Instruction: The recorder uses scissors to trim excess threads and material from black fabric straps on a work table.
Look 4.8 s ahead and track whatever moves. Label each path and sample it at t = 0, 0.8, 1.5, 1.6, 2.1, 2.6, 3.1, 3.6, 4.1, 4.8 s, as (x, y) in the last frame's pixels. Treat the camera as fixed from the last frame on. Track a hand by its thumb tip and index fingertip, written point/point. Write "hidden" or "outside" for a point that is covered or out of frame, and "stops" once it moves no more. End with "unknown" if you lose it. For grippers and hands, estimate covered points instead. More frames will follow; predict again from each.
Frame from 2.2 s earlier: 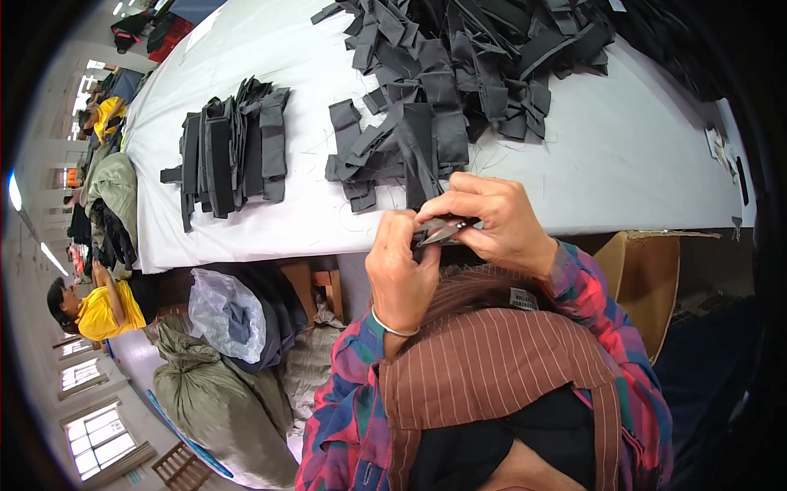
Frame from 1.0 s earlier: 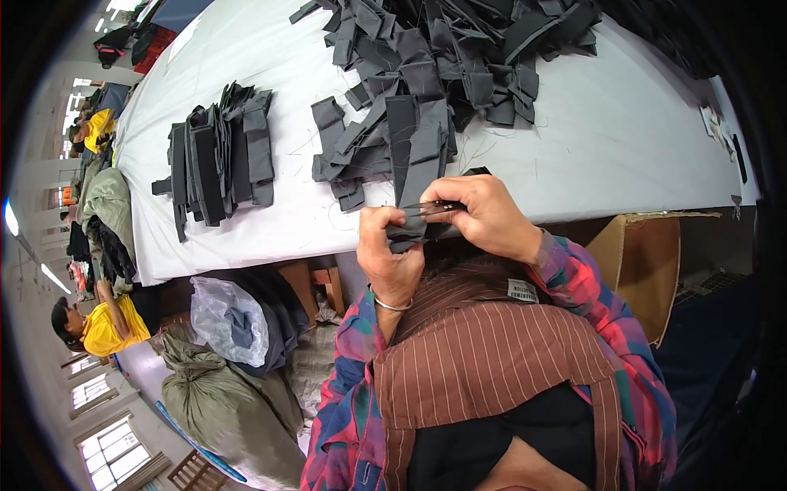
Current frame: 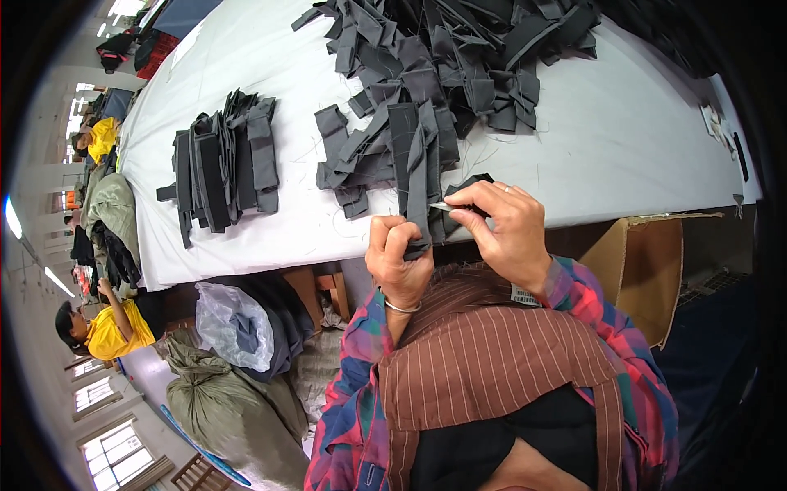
thread snips with green ribbon: (460, 209) (448, 253) (435, 284) (437, 281) (440, 184) (447, 185) (474, 195) (457, 219) (471, 205) (462, 221)
black fabric strap: (422, 182) (407, 181) (407, 206) (416, 208) (428, 234) (432, 224) (431, 218) (421, 215) stops
left hand: (420, 234)/(414, 232) (398, 207)/(383, 193) (398, 207)/(393, 193) (408, 209)/(386, 181) (426, 216)/(416, 204) (423, 223)/(423, 206) (413, 225)/(430, 201) (408, 222)/(423, 208) (394, 219)/(403, 205) (401, 220)/(409, 210)
right hand: (453, 215)/(457, 203) (449, 235)/(434, 226) (446, 268)/(436, 269) (449, 269)/(437, 269) (441, 192)/(436, 170) (453, 194)/(456, 184) (474, 203)/(468, 185) (467, 222)/(448, 215) (468, 215)/(448, 198) (454, 224)/(455, 214)

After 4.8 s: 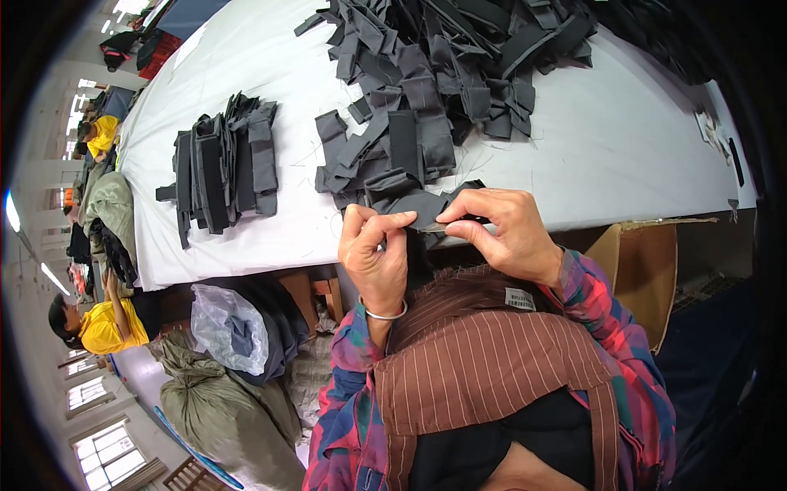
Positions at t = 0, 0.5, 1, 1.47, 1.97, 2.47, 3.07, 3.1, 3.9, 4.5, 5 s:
thread snips with green ribbon: (457, 225) (461, 205) (465, 162) (513, 188) (451, 215) (477, 201) (459, 235) (459, 237) (452, 223) (442, 228) hidden
black fabric strap: (413, 215) (434, 256) (449, 232) (421, 203) (438, 202) (412, 199) (379, 210) (379, 210) (377, 217) (382, 227) (386, 237)
left hand: (398, 224)/(406, 213) (421, 241)/(409, 222) (451, 269)/(438, 217) (438, 231)/(398, 165) (455, 235)/(431, 175) (373, 229)/(391, 170) (373, 206)/(335, 175) (374, 208)/(331, 175) (405, 221)/(331, 193) (398, 229)/(341, 214) (405, 248)/(348, 225)
right hand: (449, 228)/(450, 217) (447, 214)/(438, 193) (449, 172)/(442, 175) (493, 195)/(490, 172) (459, 221)/(468, 210) (469, 209)/(469, 194) (460, 244)/(457, 227) (461, 243)/(458, 226) (460, 225)/(464, 222) (449, 234)/(448, 226) (446, 242)/(439, 231)

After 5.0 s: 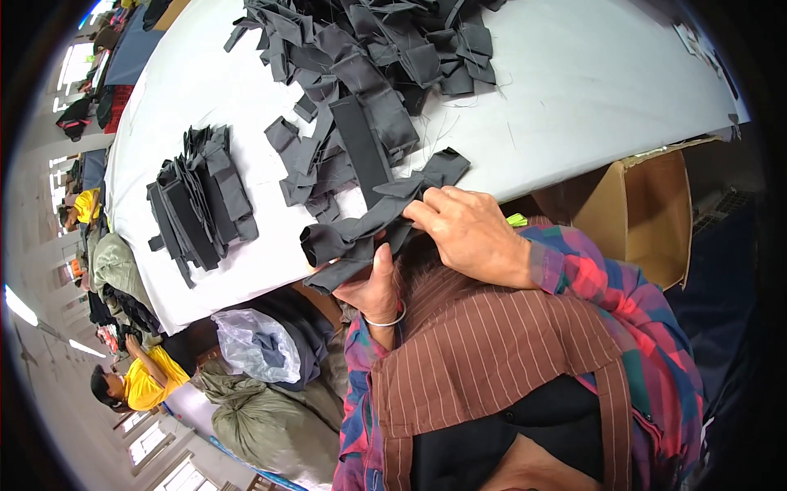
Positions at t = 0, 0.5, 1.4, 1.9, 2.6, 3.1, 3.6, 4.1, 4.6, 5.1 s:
thread snips with green ribbon: hidden hidden (425, 214) (401, 222) (411, 214) (414, 213) (415, 129) (442, 137) (426, 84) (433, 84)
black fabric strap: (363, 238) (363, 240) (354, 237) (360, 232) (372, 223) (387, 230) (393, 200) (397, 161) (410, 141) (421, 140)
left hand: (384, 245)/(322, 235) (391, 245)/(344, 227) (366, 240)/(360, 236) (369, 239)/(374, 230) (384, 235)/(387, 214) (369, 246)/(392, 221) (379, 185)/(387, 170) (379, 143)/(385, 133) (372, 117)/(383, 120) (380, 114)/(386, 122)
right hand: (429, 225)/(418, 215) (429, 229)/(416, 217) (423, 218)/(415, 213) (415, 222)/(409, 211) (411, 207)/(389, 196) (417, 214)/(392, 208) (385, 156)/(377, 156) (430, 143)/(403, 125) (441, 93)/(425, 67) (451, 95)/(435, 68)

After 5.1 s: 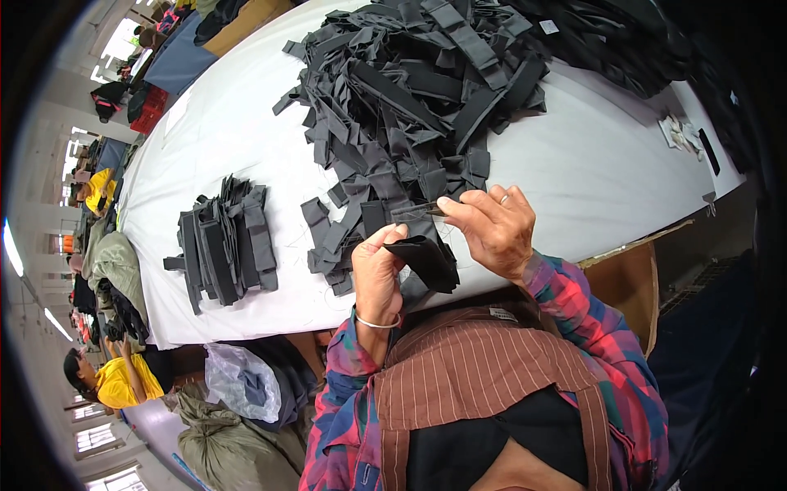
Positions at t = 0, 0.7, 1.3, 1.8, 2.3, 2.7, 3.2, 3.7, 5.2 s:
thread snips with green ribbon: (440, 211) (428, 226) (424, 235) (466, 238) (450, 264) (443, 268) (429, 275) (430, 295) (424, 261)
black fabric strap: (425, 248) (416, 263) (417, 267) (417, 256) (399, 240) (397, 241) (401, 241) (396, 255) (400, 246)
left hand: (401, 225)/(404, 231) (402, 244)/(407, 239) (406, 252)/(410, 248) (419, 279)/(413, 257) (413, 269)/(392, 267) (411, 270)/(391, 269) (414, 274)/(398, 271) (398, 268)/(392, 255) (413, 275)/(411, 264)
right hand: (451, 218)/(444, 202) (444, 227)/(436, 218) (451, 231)/(430, 229) (456, 246)/(442, 235) (446, 269)/(440, 258) (440, 274)/(439, 264) (430, 277)/(429, 267) (433, 292)/(418, 292) (418, 268)/(423, 257)

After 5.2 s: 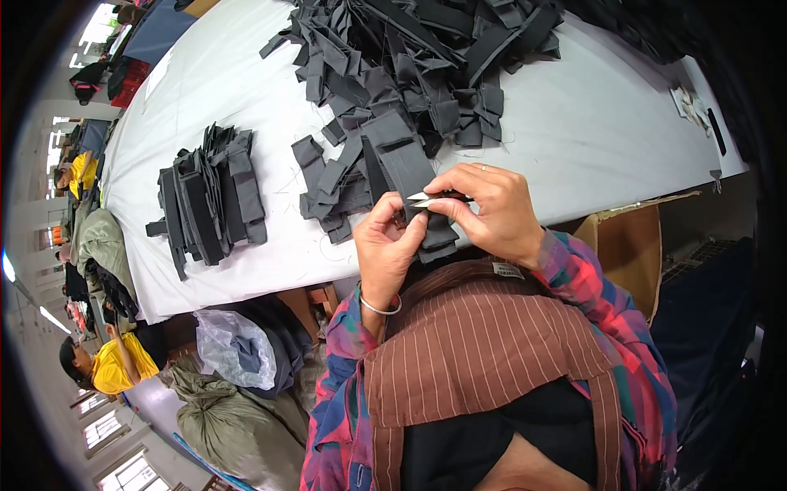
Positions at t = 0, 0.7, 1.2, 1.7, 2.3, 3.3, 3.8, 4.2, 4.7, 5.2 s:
thread snips with green ribbon: (440, 198) (459, 178) (471, 148) (471, 126) (451, 145) (458, 195) (451, 208) stops
black fabric strap: (409, 182) (421, 190) (410, 173) (436, 183) (424, 223) (416, 210) stops
left hand: (425, 215)/(423, 203) (431, 226)/(427, 213) (420, 229)/(416, 219) (432, 242)/(431, 220) (412, 222)/(418, 196) (419, 188)/(408, 178) stops
right hand: (433, 205)/(439, 192) (438, 190)/(440, 162) (437, 163)/(444, 119) (446, 126)/(447, 129) (426, 158)/(425, 161) (457, 202)/(456, 187) (455, 212)/(458, 204) stops

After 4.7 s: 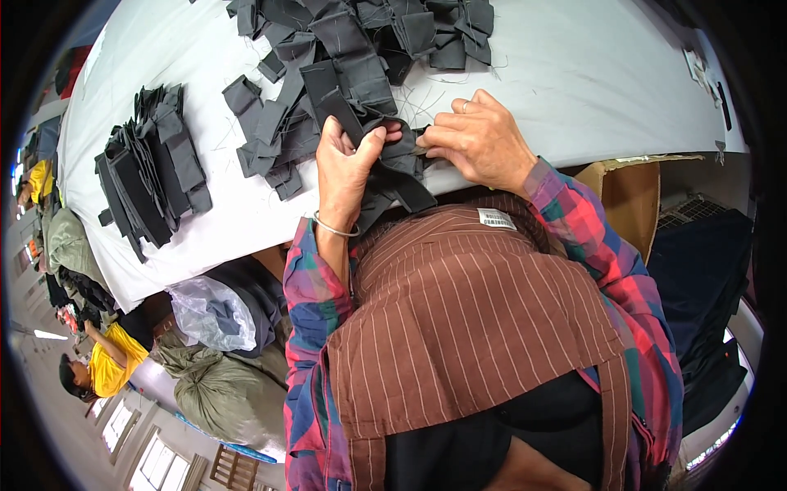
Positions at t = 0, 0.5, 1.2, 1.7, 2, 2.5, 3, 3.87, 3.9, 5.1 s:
thread snips with green ribbon: (422, 150) (423, 149) (423, 151) hidden hidden hidden (461, 121) (433, 146) stops
black fabric strap: (384, 151) (383, 151) (384, 152) (382, 155) (380, 158) (376, 159) (313, 182) (95, 215) (99, 220) (112, 251)
left hand: (380, 127)/(372, 111) (382, 127)/(370, 116) (384, 128)/(372, 117) (378, 133)/(371, 114) (381, 132)/(372, 115) (379, 139)/(366, 121) (283, 161)/(314, 144) (86, 207)/(73, 212) (88, 205)/(72, 216) (159, 255)/(173, 256)
right hand: (431, 154)/(434, 145) (433, 152)/(433, 144) (433, 151)/(432, 145) (425, 149)/(416, 144) (416, 158)/(409, 152) (414, 161)/(403, 153) (452, 129)/(440, 117) (427, 155)/(421, 140) (424, 156)/(418, 141) (432, 154)/(423, 138)

